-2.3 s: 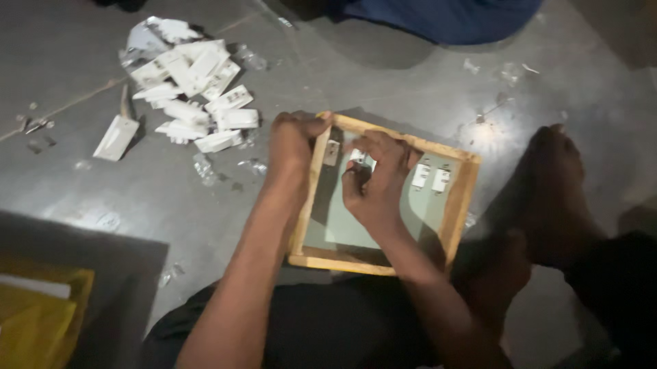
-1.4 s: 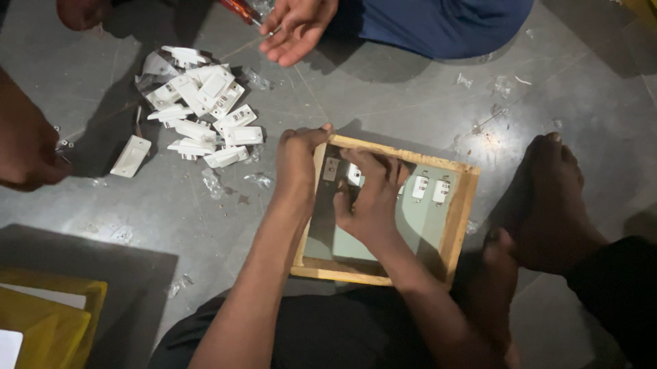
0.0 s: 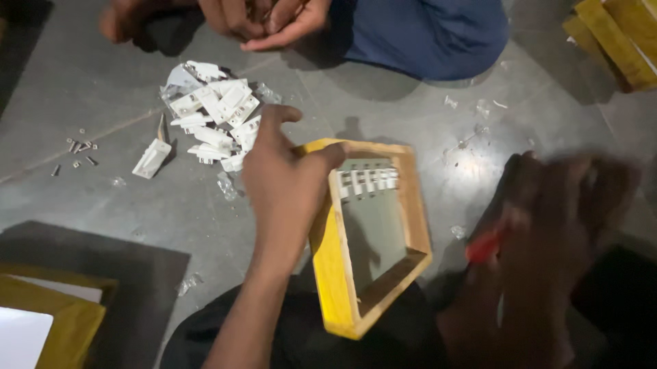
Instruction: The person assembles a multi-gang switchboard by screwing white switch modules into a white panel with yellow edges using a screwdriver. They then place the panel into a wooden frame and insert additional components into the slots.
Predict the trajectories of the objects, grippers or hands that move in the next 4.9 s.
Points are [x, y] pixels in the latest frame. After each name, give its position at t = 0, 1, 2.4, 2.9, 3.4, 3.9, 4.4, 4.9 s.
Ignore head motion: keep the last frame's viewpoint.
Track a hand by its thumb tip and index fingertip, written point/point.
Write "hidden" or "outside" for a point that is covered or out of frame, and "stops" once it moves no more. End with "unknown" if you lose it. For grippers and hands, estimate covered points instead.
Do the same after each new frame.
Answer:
white switchboard with yellow wooden frame: [368, 234] [408, 202] [383, 164] [400, 158] [400, 161] [400, 161] [394, 164] [393, 160]
red-handled screwdriver: [487, 244] [478, 178] [481, 180] [479, 163] [481, 160] [480, 159] [469, 148] [458, 141]
left hand: [338, 155]/[300, 124] [334, 129]/[353, 135] [344, 145]/[357, 117] [364, 156]/[377, 123] [365, 156]/[376, 123] [366, 161]/[381, 127] [357, 153]/[374, 123] [353, 148]/[369, 121]
right hand: [560, 166]/[563, 163] [485, 107]/[484, 106] [518, 182]/[504, 151] [513, 170]/[507, 149] [515, 168]/[514, 143] [517, 175]/[514, 151] [500, 155]/[492, 135] [477, 149]/[481, 114]

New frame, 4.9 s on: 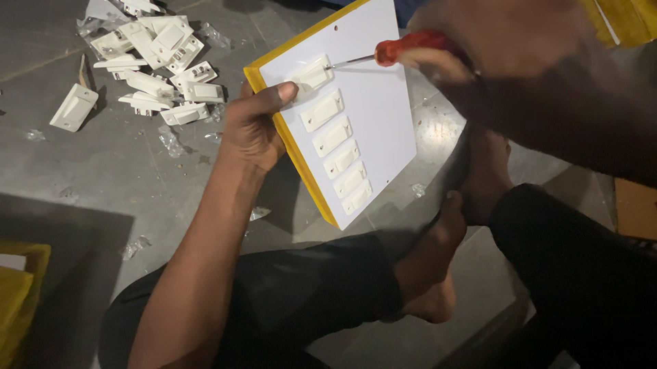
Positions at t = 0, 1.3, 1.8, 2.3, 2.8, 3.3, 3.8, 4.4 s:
white switchboard with yellow wooden frame: [337, 108] [347, 111] [343, 95] [346, 96] [343, 88] stops
red-handled screwdriver: [390, 52] [396, 77] [405, 88] [401, 84] [398, 89] [404, 91] [405, 93] [395, 83]
left hand: [289, 93]/[308, 64] [299, 104]/[315, 66] [308, 106]/[318, 60] stops
right hand: [422, 83]/[426, 40] [431, 110]/[412, 55] [431, 101]/[440, 68] [406, 93]/[417, 83] [408, 111]/[433, 106] [402, 100]/[421, 77] [422, 124]/[414, 87] [441, 114]/[414, 75]

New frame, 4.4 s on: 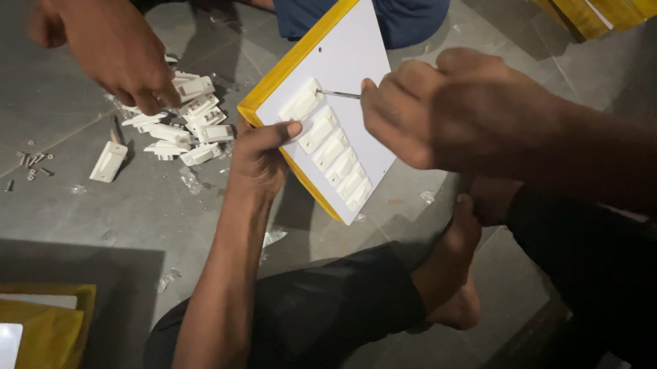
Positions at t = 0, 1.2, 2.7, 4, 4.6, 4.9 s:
white switchboard with yellow wooden frame: [322, 109] [320, 107] [296, 176] [264, 147] stops
red-handled screwdriver: [364, 98] [385, 97] [406, 46] [357, 72] [356, 68] [358, 59]
left hand: [292, 132]/[293, 88] [298, 131]/[288, 78] [251, 73]/[265, 80] [253, 71]/[244, 46] [253, 72]/[251, 56] [254, 68]/[253, 53]
right hand: [413, 119]/[380, 89] [394, 129]/[405, 97] [381, 88]/[391, 57] [368, 82]/[369, 68] [376, 67]/[366, 65] [375, 60]/[378, 60]

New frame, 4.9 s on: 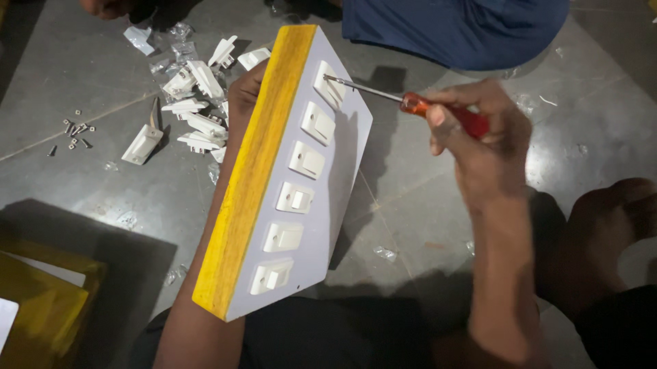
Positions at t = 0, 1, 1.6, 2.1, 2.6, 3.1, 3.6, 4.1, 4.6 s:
red-handled screwdriver: [412, 103] [433, 75] [405, 70] [405, 60] [411, 61] [411, 70] [409, 72] [412, 69] [390, 82]
left hand: [294, 90]/[298, 72] [306, 82]/[308, 60] [290, 105]/[306, 76] [297, 105]/[304, 77] [299, 105]/[308, 70] [300, 104]/[307, 69] [302, 105]/[310, 73] [304, 106]/[314, 73] [303, 109]/[313, 81]
right hand: [432, 108]/[437, 107] [470, 74]/[497, 52] [435, 82]/[465, 33] [435, 51]/[464, 18] [428, 55]/[474, 27] [428, 35]/[472, 40] [435, 50]/[486, 25] [433, 51]/[462, 46] [434, 108]/[421, 69]

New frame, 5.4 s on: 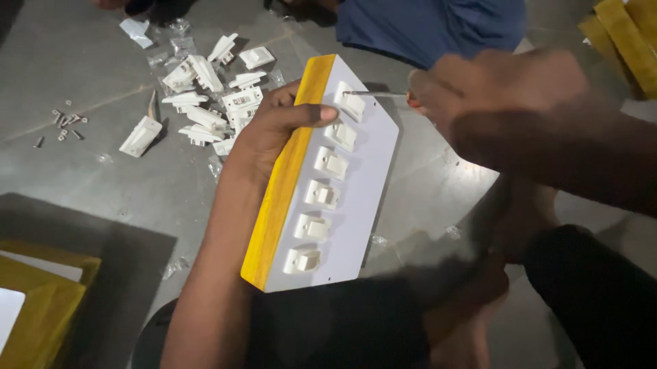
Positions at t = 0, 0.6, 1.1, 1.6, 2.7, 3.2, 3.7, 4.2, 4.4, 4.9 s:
white switchboard with yellow wooden frame: [322, 178] [327, 180] [325, 181] [335, 184] [335, 189] [339, 189] [345, 185] [342, 187] [342, 198] [352, 195]
red-handled screwdriver: [410, 97] [420, 98] [420, 101] [416, 103] [420, 107] [419, 109] [416, 107] [400, 114] [434, 122] [422, 155]
left hand: [331, 115]/[340, 91] [332, 117]/[342, 95] [333, 118]/[343, 97] [335, 120]/[344, 95] [343, 126]/[352, 106] [337, 132]/[350, 108] [340, 130]/[350, 110] [335, 135]/[346, 115] [337, 132]/[348, 114] [336, 124]/[342, 123]
right hand: [443, 120]/[427, 82] [442, 121]/[421, 88] [441, 125]/[424, 90] [425, 124]/[429, 91] [422, 133]/[448, 93] [427, 134]/[441, 113] [455, 132]/[435, 97] [424, 127]/[453, 128] [417, 147]/[410, 113] [447, 182]/[439, 159]

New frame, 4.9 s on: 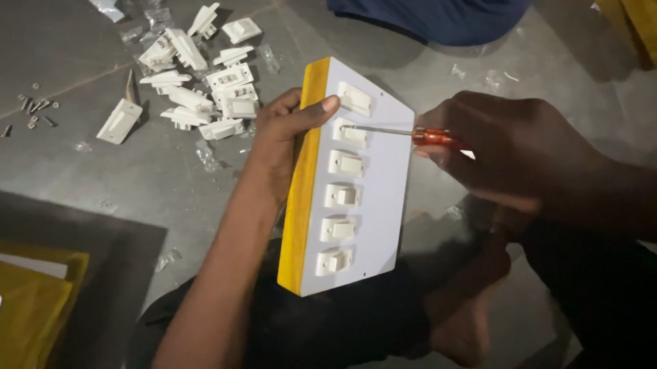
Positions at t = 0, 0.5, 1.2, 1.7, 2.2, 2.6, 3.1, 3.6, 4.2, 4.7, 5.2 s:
red-handled screwdriver: [421, 135] [417, 122] [409, 116] [409, 130] [408, 128] [412, 135] [411, 134] [407, 130] [413, 136] [406, 142] [408, 140]
left hand: [330, 103]/[335, 101] [331, 108]/[334, 105] [326, 103]/[330, 99] [329, 109]/[331, 103] [332, 109]/[334, 106] [330, 111]/[334, 107] [329, 115]/[333, 110] [336, 114]/[340, 105] [343, 114]/[348, 106] [338, 119]/[342, 109] [336, 119]/[339, 107]
right hand: [446, 163]/[439, 140] [448, 139]/[424, 126] [421, 132]/[442, 121] [414, 147]/[432, 123] [433, 150]/[444, 122] [424, 154]/[439, 127] [408, 158]/[406, 123] [417, 148]/[447, 137] [421, 155]/[451, 140] [421, 156]/[450, 155] [436, 167]/[425, 140]

